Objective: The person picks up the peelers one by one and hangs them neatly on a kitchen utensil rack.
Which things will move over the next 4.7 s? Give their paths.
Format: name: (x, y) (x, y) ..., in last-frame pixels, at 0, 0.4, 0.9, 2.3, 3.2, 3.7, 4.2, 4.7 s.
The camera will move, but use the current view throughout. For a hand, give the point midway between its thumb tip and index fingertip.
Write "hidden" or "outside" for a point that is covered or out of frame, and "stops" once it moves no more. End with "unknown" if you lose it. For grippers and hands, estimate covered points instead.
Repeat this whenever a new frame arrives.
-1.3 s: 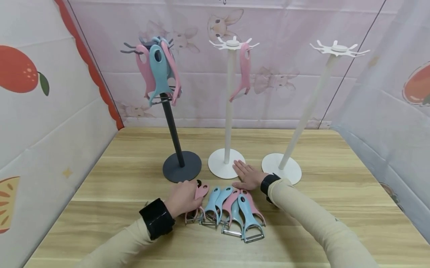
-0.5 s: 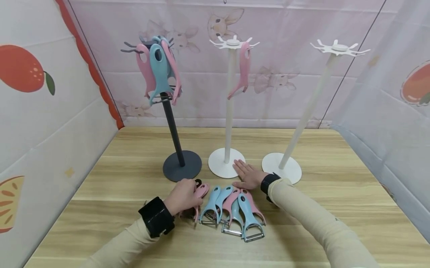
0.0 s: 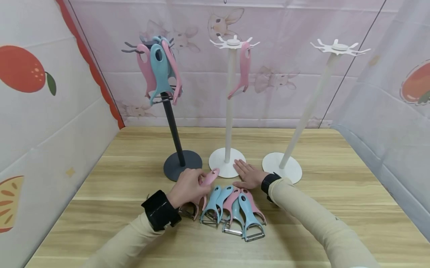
pink peeler: (206, 184) (215, 151) (222, 123) (234, 69) stops
pink peeler: (196, 208) (196, 208) (196, 208) (196, 208) (196, 208) (196, 208) (196, 208) (201, 199)
left hand: (206, 182) (213, 150) (219, 123) (231, 69) (214, 115) (200, 151) (195, 185) (198, 199)

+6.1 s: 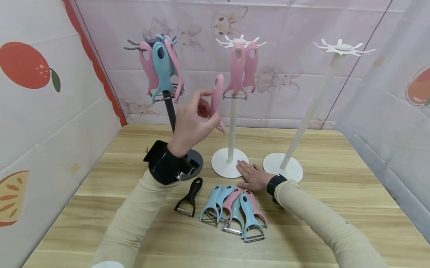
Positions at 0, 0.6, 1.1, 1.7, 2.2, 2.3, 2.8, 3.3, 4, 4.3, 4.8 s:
pink peeler: (216, 100) (221, 61) (223, 67) stops
black peeler: (190, 197) (190, 197) (190, 197) (190, 197) (190, 197) (190, 197) (195, 196) (196, 195) (201, 133) (202, 101) (209, 66)
left hand: (211, 103) (217, 66) (219, 75) (201, 142) (192, 178) (193, 182) (194, 192) (193, 195) (199, 130) (199, 98) (207, 67)

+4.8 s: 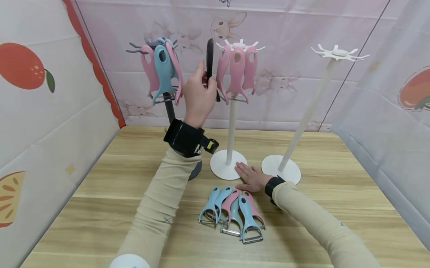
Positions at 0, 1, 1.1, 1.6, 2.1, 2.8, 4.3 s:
light blue peeler: (210, 205) (210, 205) (210, 205) (210, 205) (210, 205) (208, 203) (206, 96)
left hand: (207, 70) (208, 74) (207, 78) (209, 126) (214, 179) (213, 202) (201, 92)

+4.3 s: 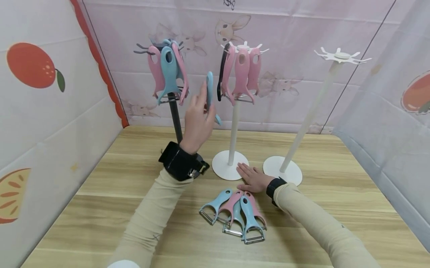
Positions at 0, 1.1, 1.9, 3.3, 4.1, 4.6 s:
light blue peeler: (210, 97) (224, 59) (233, 70) stops
left hand: (205, 93) (220, 56) (214, 80) (215, 156) (229, 165) (226, 169)

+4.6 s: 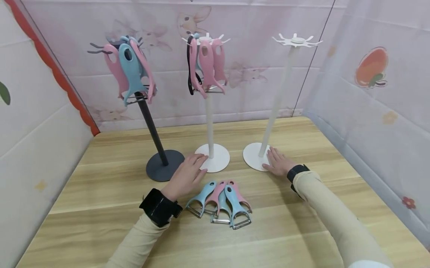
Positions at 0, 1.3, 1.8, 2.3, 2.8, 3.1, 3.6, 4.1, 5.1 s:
light blue peeler: (202, 198) (207, 195) (206, 175) (241, 129) (278, 83) (287, 68) (296, 64) (292, 67) (292, 67)
left hand: (204, 163) (204, 196) (206, 171) (239, 125) (274, 85) (281, 72) (291, 66) (286, 76) (238, 145)

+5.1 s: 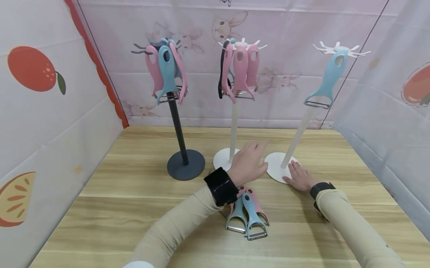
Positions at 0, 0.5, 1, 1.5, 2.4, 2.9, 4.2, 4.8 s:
pink peeler: (232, 200) (232, 200) (234, 198) (234, 199) (261, 160) (297, 122) (318, 74) (315, 75)
left hand: (263, 153) (235, 184) (231, 196) (229, 199) (261, 157) (295, 117) (312, 75) (286, 109)

